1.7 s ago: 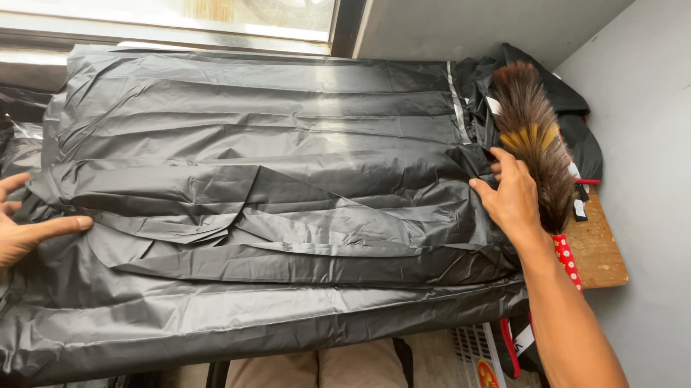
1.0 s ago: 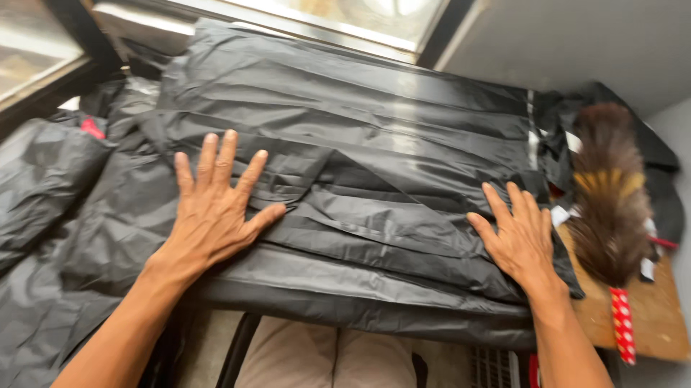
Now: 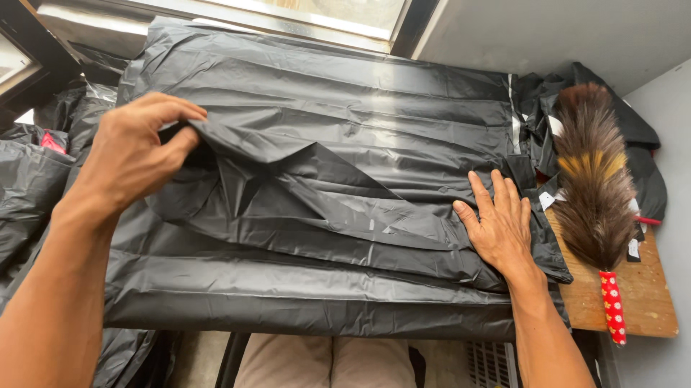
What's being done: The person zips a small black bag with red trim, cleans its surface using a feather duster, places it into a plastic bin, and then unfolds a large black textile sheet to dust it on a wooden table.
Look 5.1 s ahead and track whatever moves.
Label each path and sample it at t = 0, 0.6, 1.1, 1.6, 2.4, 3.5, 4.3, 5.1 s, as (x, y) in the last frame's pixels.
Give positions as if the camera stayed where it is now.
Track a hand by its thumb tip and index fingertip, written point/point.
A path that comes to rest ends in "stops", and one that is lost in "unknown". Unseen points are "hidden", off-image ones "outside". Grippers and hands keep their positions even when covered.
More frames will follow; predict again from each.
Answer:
large black textile sheet: (313, 210) (314, 212) (316, 209) (320, 209) (316, 226) (329, 177) (332, 184) (329, 189)
left hand: (195, 140)/(206, 131) (259, 224)/(226, 181) (228, 180)/(198, 217) (179, 213)/(143, 234) (275, 230)/(271, 190) (214, 96)/(223, 93) (250, 220)/(247, 119) (276, 182)/(216, 125)
right hand: (461, 210)/(473, 181) (459, 209)/(474, 182) (461, 209)/(475, 181) (455, 219)/(479, 177) (453, 238)/(468, 203) (503, 140)/(512, 136) (445, 213)/(489, 147) (443, 214)/(487, 151)

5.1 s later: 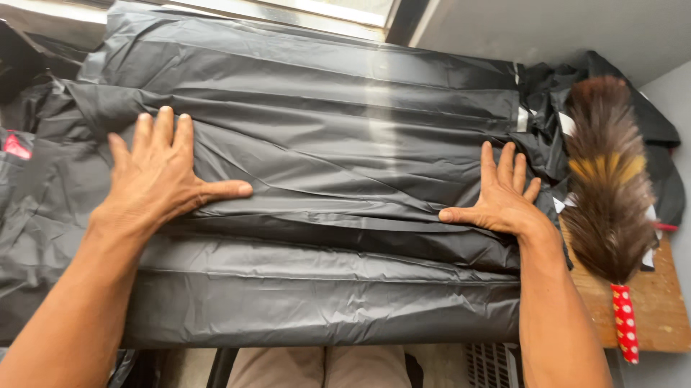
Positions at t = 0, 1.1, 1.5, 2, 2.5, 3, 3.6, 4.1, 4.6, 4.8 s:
feather duster with red handle: (610, 199) (610, 199) (610, 199) (610, 199) (609, 199) (471, 149) (350, 170) (350, 170) (343, 169) (293, 163)
left hand: (252, 194)/(183, 129) (310, 219)/(258, 142) (314, 244)/(258, 142) (316, 241)/(256, 143) (318, 233)/(257, 143) (316, 235)/(258, 142) (314, 237)/(259, 143) (314, 238)/(259, 143) (318, 237)/(259, 142) (290, 222)/(265, 146)
right hand: (440, 224)/(489, 152) (598, 251)/(629, 227) (607, 269)/(627, 250) (462, 240)/(453, 232) (604, 304)/(636, 268) (474, 293)/(493, 263) (544, 144)/(546, 159) (559, 149)/(556, 159) (377, 278)/(378, 222) (317, 284)/(326, 229)

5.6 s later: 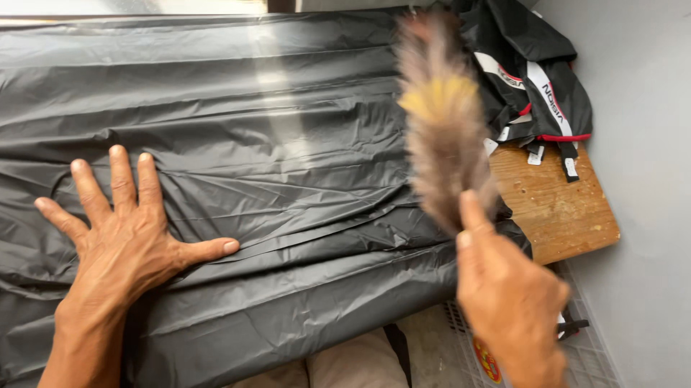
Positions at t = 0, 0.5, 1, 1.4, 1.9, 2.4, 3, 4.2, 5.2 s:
feather duster with red handle: (447, 140) (417, 154) (270, 197) (275, 195) (275, 195) (261, 190) (439, 156) (281, 166) (267, 182)
left hand: (239, 250)/(141, 164) (239, 249)/(145, 164) (237, 250)/(140, 164) (236, 250)/(141, 164) (237, 251)/(140, 161) (238, 249)/(131, 163) (232, 250)/(129, 166) (239, 248)/(130, 164) (319, 328)/(278, 256)
right hand: (464, 242)/(466, 200) (455, 234)/(447, 196) (342, 282)/(328, 245) (437, 92)/(433, 79) (450, 92)/(448, 92) (326, 285)/(298, 241) (461, 241)/(447, 204) (329, 267)/(315, 217) (314, 245)/(307, 210)

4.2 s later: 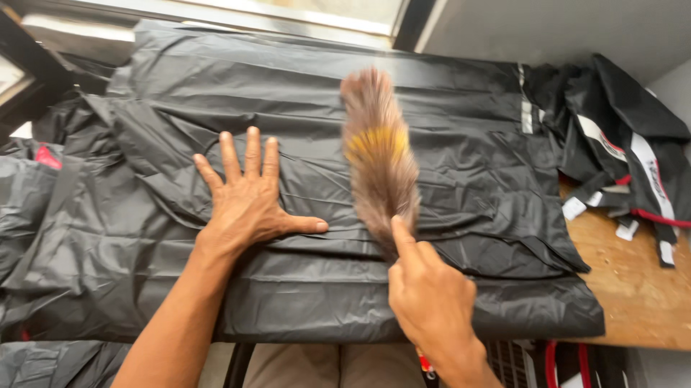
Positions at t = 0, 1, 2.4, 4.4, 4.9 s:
feather duster with red handle: (383, 176) (374, 185) (353, 196) (315, 214) (17, 192)
left hand: (329, 235)/(270, 145) (390, 321)/(372, 246) (339, 351)/(340, 371) (273, 320)/(277, 326) (117, 375)/(124, 354)
right hand: (404, 273)/(401, 226) (401, 247)/(398, 217) (424, 223)/(425, 191) stops

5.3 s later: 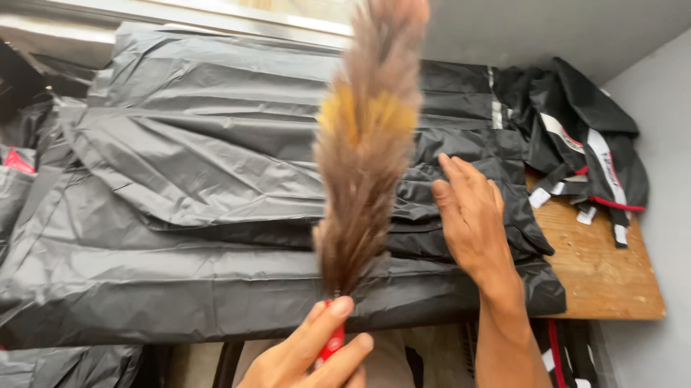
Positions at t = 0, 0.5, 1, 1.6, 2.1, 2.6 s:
feather duster with red handle: (361, 167) (480, 220) (529, 346) (508, 341) (581, 217) (545, 229)
left hand: (353, 365)/(372, 349) (375, 324)/(369, 256) (379, 323)/(363, 246) (373, 328)/(356, 244) (395, 315)/(357, 240) (389, 318)/(353, 239)
right hand: (441, 194)/(441, 166) (465, 309)/(468, 271) outside/(539, 377) outside/(519, 376) (597, 269)/(603, 249) (401, 339)/(410, 280)

